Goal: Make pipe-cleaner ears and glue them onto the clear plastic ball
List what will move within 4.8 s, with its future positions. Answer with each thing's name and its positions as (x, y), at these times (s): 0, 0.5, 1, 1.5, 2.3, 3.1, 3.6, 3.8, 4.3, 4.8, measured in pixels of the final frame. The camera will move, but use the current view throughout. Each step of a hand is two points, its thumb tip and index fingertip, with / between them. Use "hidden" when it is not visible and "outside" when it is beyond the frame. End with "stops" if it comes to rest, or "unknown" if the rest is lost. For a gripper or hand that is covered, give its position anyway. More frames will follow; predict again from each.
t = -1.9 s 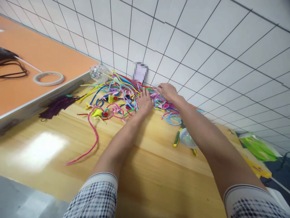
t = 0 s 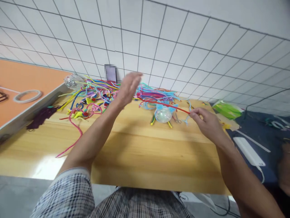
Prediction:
red pipe cleaner: (165, 105) (179, 138) (162, 137) (171, 140) (166, 137) (164, 137) (165, 136) (164, 137) (169, 134) (171, 121)
left hand: (138, 81)/(141, 78) (156, 139)/(154, 142) (161, 139)/(161, 141) (161, 137)/(159, 141) (160, 136)/(158, 140) (162, 137)/(161, 139) (162, 139)/(161, 130) (161, 137)/(161, 135) (161, 135)/(160, 138) (157, 125)/(155, 130)
right hand: (190, 113)/(189, 115) (199, 140)/(198, 142) (165, 137)/(162, 138) (167, 139)/(164, 138) (168, 137)/(164, 138) (167, 137)/(165, 138) (168, 137)/(166, 138) (167, 138)/(165, 138) (170, 134)/(168, 134) (186, 123)/(183, 122)

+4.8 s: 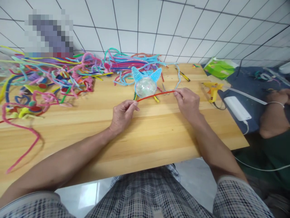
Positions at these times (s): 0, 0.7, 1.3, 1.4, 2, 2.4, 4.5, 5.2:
red pipe cleaner: (158, 94) (161, 108) (169, 103) (164, 104) (175, 112) stops
clear plastic ball with blue ears: (146, 87) (146, 87) (146, 87) (146, 87) (146, 87) (147, 86) (147, 96) (147, 97)
yellow hot glue gun: (213, 89) (213, 89) (213, 89) (213, 89) (213, 89) (213, 89) hidden (166, 97)
left hand: (138, 102)/(137, 109) (144, 111)/(146, 114) (144, 110)/(146, 114) (145, 111)/(146, 115) (140, 101)/(129, 86) (144, 96)/(137, 83) (151, 110)/(142, 88) (151, 109)/(143, 88)
right hand: (174, 92)/(171, 92) (156, 109)/(152, 109) (166, 106)/(163, 103) (161, 110)/(158, 103) (155, 91)/(159, 85) (152, 87)/(152, 87) unknown

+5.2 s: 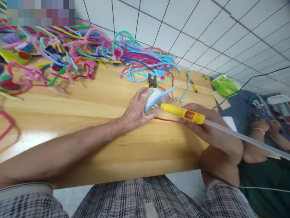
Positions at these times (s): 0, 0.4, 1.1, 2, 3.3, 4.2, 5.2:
yellow hot glue gun: (184, 113) (179, 114) stops
right hand: (181, 118)/(177, 117) (177, 119)/(173, 117) (176, 118)/(173, 115) (174, 119)/(174, 118) (176, 117)/(175, 117) stops

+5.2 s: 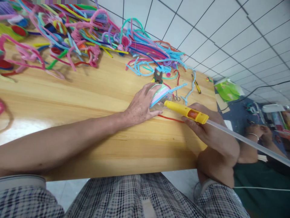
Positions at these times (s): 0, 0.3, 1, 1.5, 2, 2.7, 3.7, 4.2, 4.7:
yellow hot glue gun: (187, 111) (187, 111) (187, 112) (187, 111) (188, 111) (188, 111) (188, 110) (196, 110) hidden
right hand: (184, 116)/(183, 118) (183, 116)/(182, 117) (183, 116)/(182, 117) (183, 116)/(182, 116) (185, 116)/(184, 115) (185, 115)/(184, 115) (185, 116)/(184, 116) (191, 117)/(192, 118) unknown

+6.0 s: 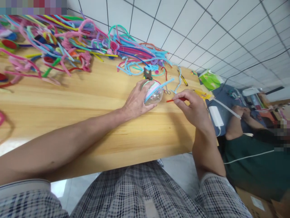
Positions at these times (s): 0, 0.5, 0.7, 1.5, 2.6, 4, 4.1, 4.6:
red pipe cleaner: (181, 99) (175, 87) (176, 87) (176, 87) (180, 70) (168, 86) (167, 87) (168, 91)
left hand: (155, 106)/(155, 82) (155, 106)/(155, 82) (154, 106)/(155, 82) (152, 97)/(156, 83) stops
right hand: (174, 100)/(171, 101) (157, 90)/(155, 92) (156, 90)/(155, 92) (156, 90)/(155, 91) (165, 94)/(165, 94) (165, 90)/(166, 89) (165, 90)/(166, 89) (163, 88)/(164, 92)

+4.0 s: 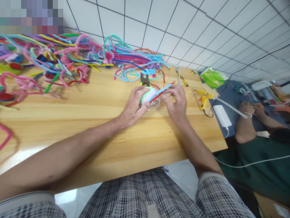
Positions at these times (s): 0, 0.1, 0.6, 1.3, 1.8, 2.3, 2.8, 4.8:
red pipe cleaner: (164, 90) (163, 91) (164, 95) (164, 95) (165, 100) (165, 100) (165, 100) (177, 82)
left hand: (149, 105)/(150, 90) (149, 104)/(150, 90) (149, 104)/(150, 90) (148, 104)/(150, 90) (151, 106)/(146, 95) (151, 106)/(152, 94) stops
right hand: (161, 95)/(162, 93) (161, 94)/(162, 94) (159, 93)/(160, 96) (157, 93)/(161, 96) (156, 97)/(159, 98) (154, 99)/(158, 100) (156, 99)/(158, 100) (196, 98)/(200, 101)

